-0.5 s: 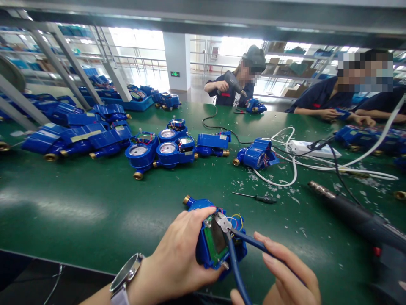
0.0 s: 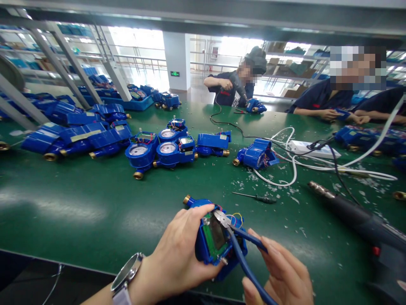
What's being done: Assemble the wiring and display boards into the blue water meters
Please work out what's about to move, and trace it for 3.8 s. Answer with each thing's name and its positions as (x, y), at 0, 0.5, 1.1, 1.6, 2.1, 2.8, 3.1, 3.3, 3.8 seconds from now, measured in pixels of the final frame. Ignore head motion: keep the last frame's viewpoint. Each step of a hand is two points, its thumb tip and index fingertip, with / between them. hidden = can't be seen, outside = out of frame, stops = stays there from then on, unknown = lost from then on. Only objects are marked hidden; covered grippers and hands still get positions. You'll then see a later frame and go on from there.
blue-handled cutting pliers: (239, 242) (290, 242) hidden hidden (291, 226) (260, 215) stops
green LCD board in blue tray: (215, 237) (213, 237) (217, 244) (217, 245) (213, 241) (206, 256) (207, 260) (209, 274) (235, 284)
left hand: (216, 254)/(216, 208) (211, 257)/(213, 209) (212, 266)/(221, 218) (213, 261)/(224, 220) (215, 275)/(214, 210) (212, 304)/(200, 221) outside/(201, 228) outside/(204, 240) (194, 238)/(205, 218)
right hand: (250, 273)/(267, 247) (311, 260)/(330, 240) unknown

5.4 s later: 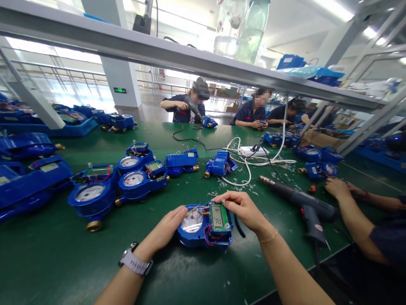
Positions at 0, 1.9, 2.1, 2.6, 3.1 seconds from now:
blue water meter: (204, 226) (209, 238) (206, 236) (203, 233) (203, 233)
right hand: (221, 201)/(215, 202) (229, 271)/(237, 246) (228, 267)/(232, 244) outside/(195, 274) (237, 238)/(240, 218)

